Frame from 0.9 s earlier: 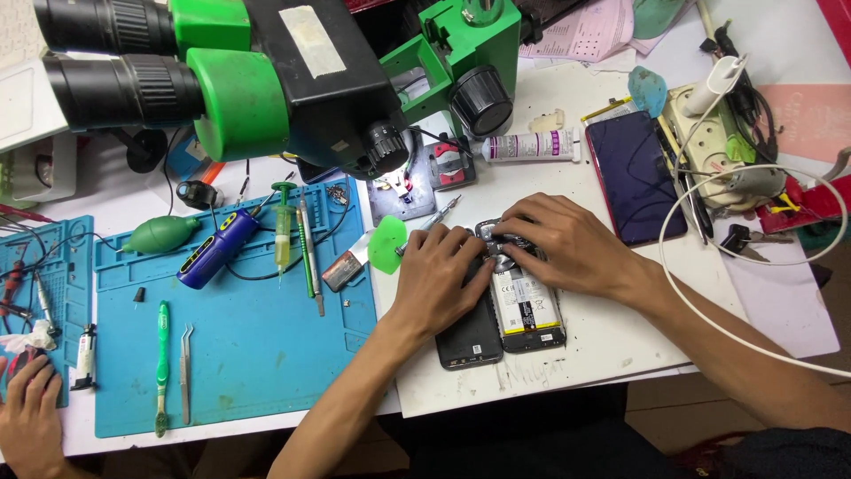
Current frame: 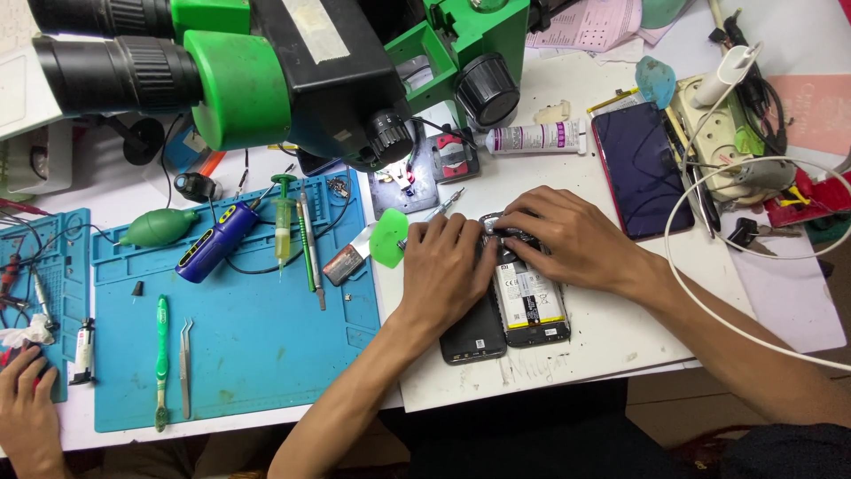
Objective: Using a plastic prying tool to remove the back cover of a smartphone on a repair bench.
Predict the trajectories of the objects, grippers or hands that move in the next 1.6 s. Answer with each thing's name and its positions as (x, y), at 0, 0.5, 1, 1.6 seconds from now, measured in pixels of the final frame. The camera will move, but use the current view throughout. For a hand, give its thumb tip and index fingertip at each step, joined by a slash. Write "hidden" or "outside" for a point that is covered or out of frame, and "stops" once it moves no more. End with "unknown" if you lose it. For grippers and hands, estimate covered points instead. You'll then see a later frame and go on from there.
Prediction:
left hand: (487, 238)/(478, 234) (407, 217)/(406, 204) (359, 237)/(361, 227) (366, 234)/(368, 219)
right hand: (508, 240)/(503, 230) (509, 242)/(505, 231) (507, 244)/(502, 232) (494, 246)/(475, 221)

